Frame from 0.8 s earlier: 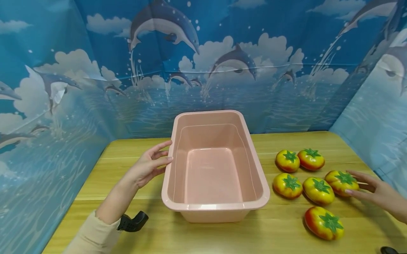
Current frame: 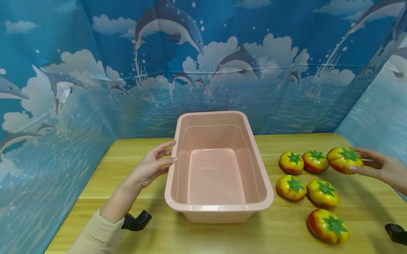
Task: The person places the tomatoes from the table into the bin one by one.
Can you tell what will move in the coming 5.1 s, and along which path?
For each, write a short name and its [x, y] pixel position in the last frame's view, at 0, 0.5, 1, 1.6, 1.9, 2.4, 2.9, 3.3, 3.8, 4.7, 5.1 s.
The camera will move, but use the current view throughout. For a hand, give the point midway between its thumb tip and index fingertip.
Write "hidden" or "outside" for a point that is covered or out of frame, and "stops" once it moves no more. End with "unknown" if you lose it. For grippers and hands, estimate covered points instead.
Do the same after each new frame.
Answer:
yellow-red tomato: [345, 160] [322, 143] [296, 133] [271, 124] [259, 120] [241, 113] [221, 111] [208, 113] [199, 120] [214, 154] [214, 154]
right hand: [356, 155] [334, 138] [309, 128] [283, 119] [270, 116] [251, 109] [232, 106] [220, 107] [212, 117] [214, 116] [226, 104]

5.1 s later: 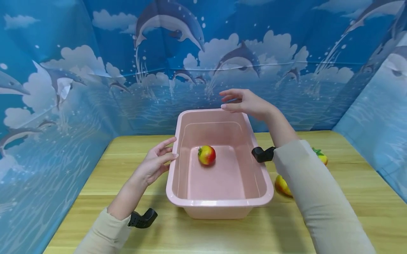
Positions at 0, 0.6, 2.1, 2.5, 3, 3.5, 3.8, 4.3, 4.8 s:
red-bottomed tomato: [320, 157] [320, 157] [314, 157] [315, 156] [315, 144] [299, 129] [284, 122] [257, 117] [237, 125]
right hand: [227, 101] [281, 102] [320, 153] [323, 153] [324, 141] [308, 126] [293, 119] [267, 115] [245, 123]

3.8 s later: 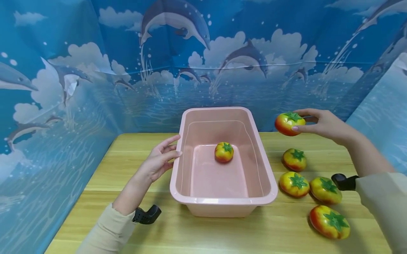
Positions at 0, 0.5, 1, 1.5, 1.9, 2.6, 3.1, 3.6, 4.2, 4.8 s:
red-bottomed tomato: [290, 123] [263, 118] [242, 126] [230, 135] [230, 138] [225, 188] stops
right hand: [299, 120] [272, 115] [250, 123] [238, 132] [237, 135] [253, 131] [293, 137] [322, 152] [335, 171] [338, 183]

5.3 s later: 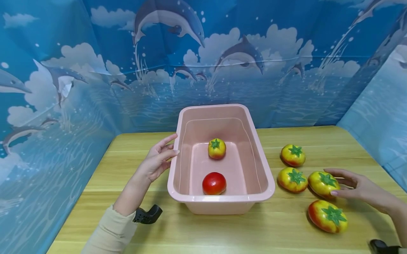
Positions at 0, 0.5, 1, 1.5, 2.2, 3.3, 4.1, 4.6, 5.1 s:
yellow tomato: [324, 185] [324, 179] [320, 167] [304, 153] [271, 129] [235, 135] [219, 151] [217, 167] [217, 167]
right hand: [333, 178] [334, 173] [330, 161] [314, 147] [282, 124] [244, 132] [229, 141] [244, 135] [285, 137]

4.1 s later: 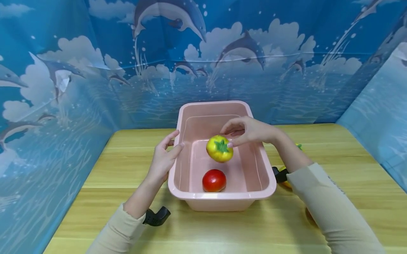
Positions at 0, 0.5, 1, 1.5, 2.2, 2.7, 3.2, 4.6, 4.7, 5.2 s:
yellow tomato: [220, 148] [218, 164] stops
yellow-red tomato: [311, 217] [311, 217] [311, 217] [311, 217] [311, 217] [332, 210] hidden [318, 176] [315, 173] [308, 158]
right hand: [230, 138] [245, 132] [286, 134] [315, 157] [335, 187] [330, 204] unknown

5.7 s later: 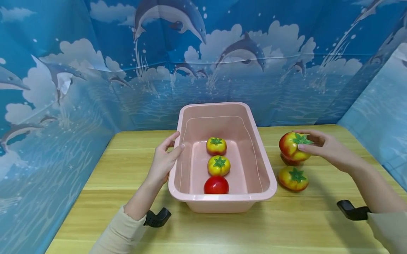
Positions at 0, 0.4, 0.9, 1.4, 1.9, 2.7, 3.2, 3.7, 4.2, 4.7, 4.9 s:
yellow-red tomato: [295, 146] [287, 137] [269, 126] [252, 123] [234, 128] [216, 134] [213, 139] [197, 178] stops
right hand: [302, 139] [295, 129] [276, 119] [258, 117] [239, 122] [222, 128] [220, 133] [225, 131] [268, 123] [297, 142] [302, 154]

